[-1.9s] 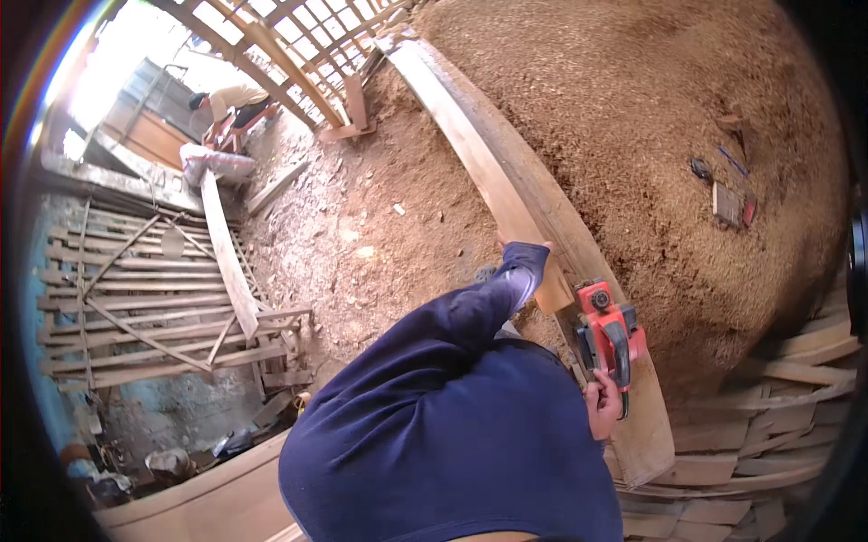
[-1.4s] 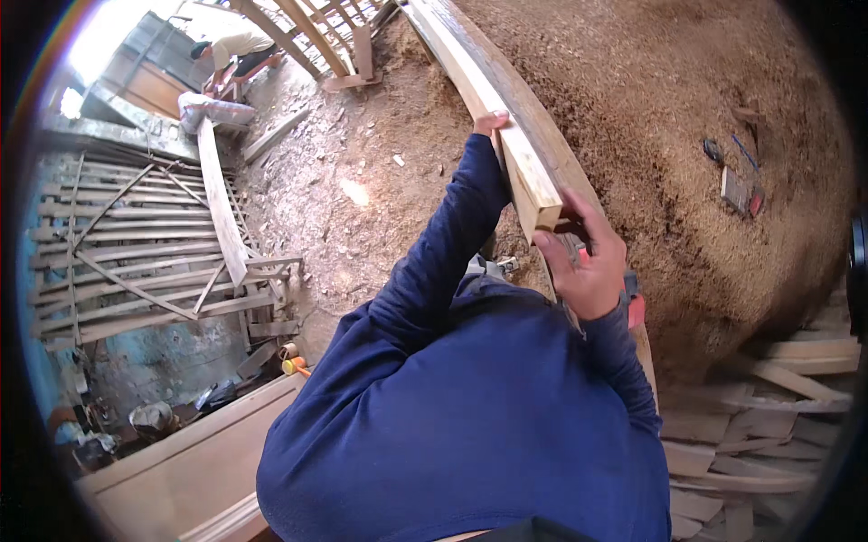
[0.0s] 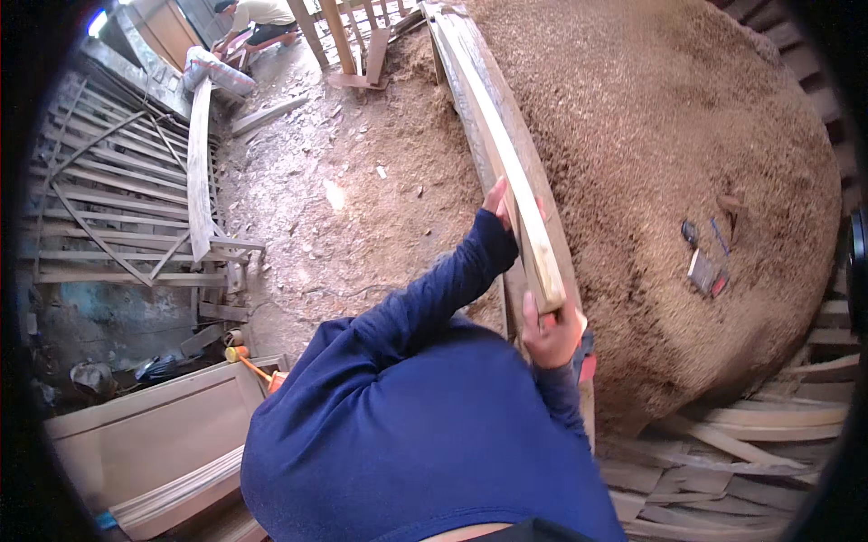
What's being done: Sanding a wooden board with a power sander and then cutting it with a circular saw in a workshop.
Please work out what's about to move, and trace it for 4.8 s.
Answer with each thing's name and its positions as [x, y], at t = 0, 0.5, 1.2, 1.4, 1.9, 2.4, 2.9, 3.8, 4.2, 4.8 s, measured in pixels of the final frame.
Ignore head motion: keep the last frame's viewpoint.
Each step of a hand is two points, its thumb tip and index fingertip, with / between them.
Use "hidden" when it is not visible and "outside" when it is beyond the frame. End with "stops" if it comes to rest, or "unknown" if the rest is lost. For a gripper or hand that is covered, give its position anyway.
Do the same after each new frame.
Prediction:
long pale wooden plank: [513, 173] [474, 113] [334, 63] [273, 47] [225, 28] [235, 17] [291, 8] [288, 27] [291, 21] [303, 21]
short reddish wooden board: [353, 81] [353, 81] [353, 81] [353, 81] [353, 81] [353, 81] [352, 80] [378, 74] [401, 65] [392, 90]
left hand: [489, 180]/[531, 196] [450, 63]/[476, 83] [305, 36]/[319, 39] [259, 35]/[265, 36] [245, 19]/[238, 21] [265, 8]/[255, 9] [287, 1]/outside [279, 14]/[276, 12] [306, 23]/[299, 18] [324, 17]/[312, 16]
right hand: [530, 297]/[553, 269] [510, 353]/[545, 349] [386, 317]/[393, 318] [359, 278]/[366, 280] [327, 222]/[333, 228] [353, 84]/[361, 84] [366, 70]/[371, 70] [372, 68]/[382, 58] [385, 61]/[396, 60] [372, 84]/[388, 83]

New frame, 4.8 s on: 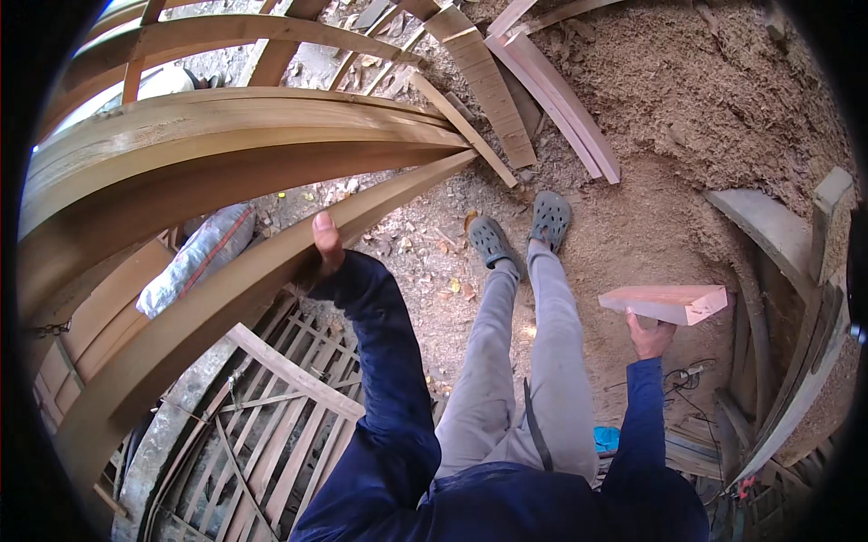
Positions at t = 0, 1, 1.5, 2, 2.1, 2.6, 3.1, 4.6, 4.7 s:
long pale wooden plank: [264, 268] [206, 187] [314, 121] stops
short reddish wooden board: [665, 302] [660, 300] [687, 324] [642, 506] [647, 472] [682, 491] [749, 467] [783, 469] [783, 470]
red electric planer: [746, 486] [746, 486] [746, 486] [746, 486] [746, 486] [746, 486] [746, 486] [770, 416] [770, 411]
left hand: [316, 214]/[264, 233] [348, 137]/[272, 161] [411, 307]/[339, 291] [621, 524]/[644, 484] [630, 512]/[638, 478] [682, 494]/[679, 469] [741, 473]/[745, 456] [775, 489]/[782, 476] [776, 490]/[783, 478]
right hand: [629, 311]/[656, 295] [626, 313]/[657, 294] [644, 366]/[691, 333] outside/[658, 534] outside outside/[649, 533] [720, 508]/[722, 498] [762, 476]/[771, 468] [762, 473]/[771, 464]

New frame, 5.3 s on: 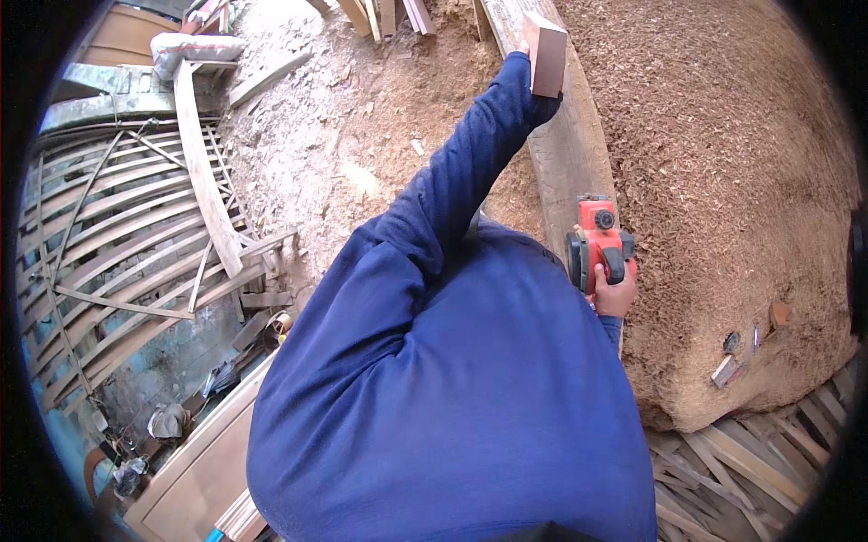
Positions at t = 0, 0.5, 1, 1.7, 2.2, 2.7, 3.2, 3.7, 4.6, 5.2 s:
short reddish wooden board: [545, 51] [547, 54] [547, 83] [511, 33] [514, 43] [517, 48] [518, 44] [509, 21] [531, 72] [528, 56]
red electric planer: [599, 247] [599, 247] [622, 260] [622, 260] [602, 277] [603, 229] [574, 177] [559, 114] [528, 29] [526, 9]
left hand: [516, 49]/[548, 55] [509, 51]/[555, 63] [526, 103]/[565, 118] [527, 94]/[512, 76] [550, 108]/[509, 79] [551, 116]/[513, 83] [542, 119]/[524, 88] [541, 131]/[536, 102] [534, 121]/[521, 89] [534, 124]/[524, 91]
right hand: [599, 265]/[610, 259] [597, 264]/[613, 257] [551, 153]/[571, 134] [530, 100]/[549, 86] [592, 293]/[609, 282] [596, 216]/[606, 211] [560, 143]/[569, 138] [538, 69]/[545, 65] outside outside

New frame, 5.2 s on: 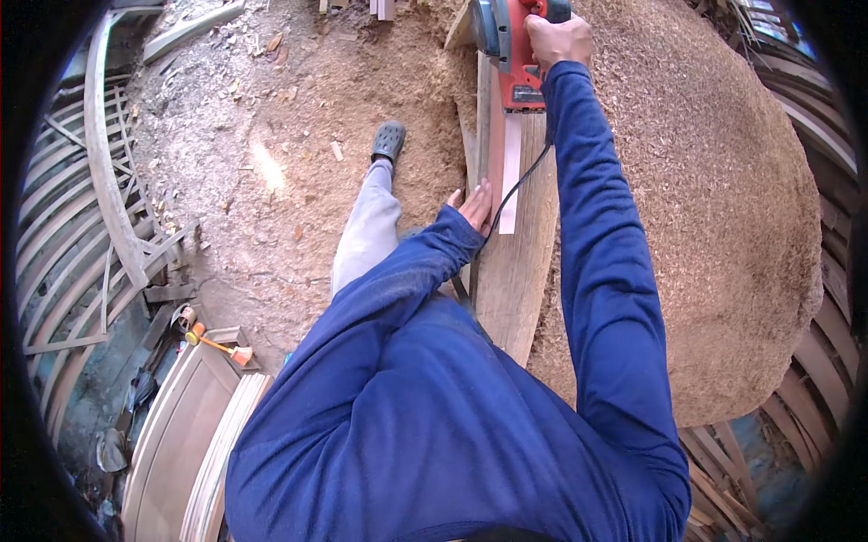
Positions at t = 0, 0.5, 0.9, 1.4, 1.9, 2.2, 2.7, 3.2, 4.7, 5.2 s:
short reddish wooden board: [507, 135] [510, 123] [504, 119] [502, 112] [509, 35] [502, 172] [509, 127] [507, 112] [574, 101] [552, 100]
red electric planer: [521, 41] [548, 16] [545, 253] [518, 247] [525, 135] [526, 83] [525, 18] [584, 258] [521, 330] [521, 329]
left hand: [484, 221]/[488, 184] [486, 220]/[489, 185] [486, 223]/[486, 178] [483, 219]/[487, 185] [481, 223]/[487, 187] [484, 225]/[487, 183] [485, 224]/[490, 186] [518, 225]/[489, 163] [602, 147]/[584, 43] [556, 180]/[527, 91]
right hand: [533, 19]/[538, 30] outside/[567, 6] [546, 290]/[555, 282] [520, 282]/[532, 274] [539, 143]/[546, 135] [541, 79]/[546, 76] outside [590, 285]/[598, 279] [515, 359]/[526, 347] [512, 360]/[519, 351]

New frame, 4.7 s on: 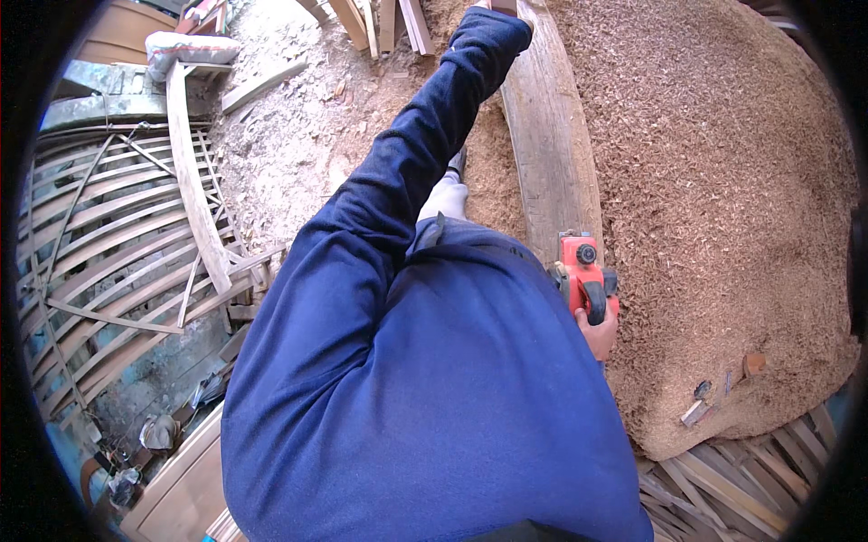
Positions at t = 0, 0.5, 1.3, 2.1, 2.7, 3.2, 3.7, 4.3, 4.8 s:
short reddish wooden board: [503, 5] [507, 22] hidden [513, 45] [542, 132] [534, 95] [506, 67] [527, 129] [509, 21]
red electric planer: [583, 278] [584, 276] [559, 216] [522, 95] [499, 28] outside [614, 286] [555, 396] [579, 321]
left hand: [537, 23]/outside [541, 78]/[492, 26] unknown
right hand: [582, 310]/[592, 297] [578, 311]/[585, 303] [569, 249]/[577, 240] [532, 102]/[541, 93] [507, 14]/[513, 17] outside [595, 286]/[614, 278] [541, 392]/[561, 390] [573, 343]/[590, 329]

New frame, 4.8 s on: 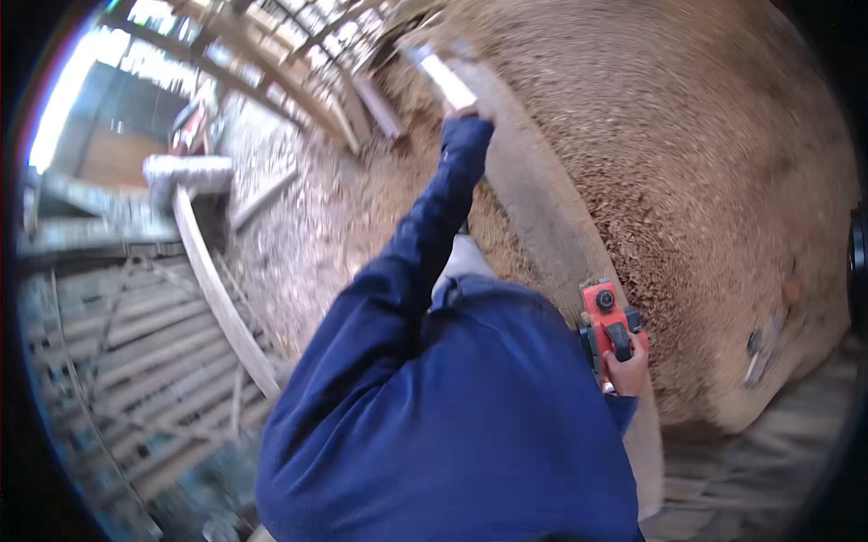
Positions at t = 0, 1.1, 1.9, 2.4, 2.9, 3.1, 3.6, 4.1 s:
short reddish wooden board: [448, 81] [433, 66] [431, 68] [430, 70] [431, 66] [431, 70] [485, 136] [489, 139]
red electric planer: [610, 328] [604, 293] [605, 296] [602, 298] [604, 297] [604, 296] [588, 254] [540, 201]
left hand: [489, 115]/[483, 114] [466, 83]/[460, 81] [465, 87]/[461, 87] [468, 81]/[463, 80] [465, 84]/[457, 81] [469, 91]/[454, 83] [534, 192]/[486, 161] [535, 200]/[500, 173]
right hand: [611, 351]/[623, 332] [611, 329]/[621, 305] [609, 332]/[617, 312] [607, 332]/[615, 316] [605, 332]/[613, 320] [607, 329]/[612, 320] [600, 281]/[605, 273] [553, 222]/[562, 213]

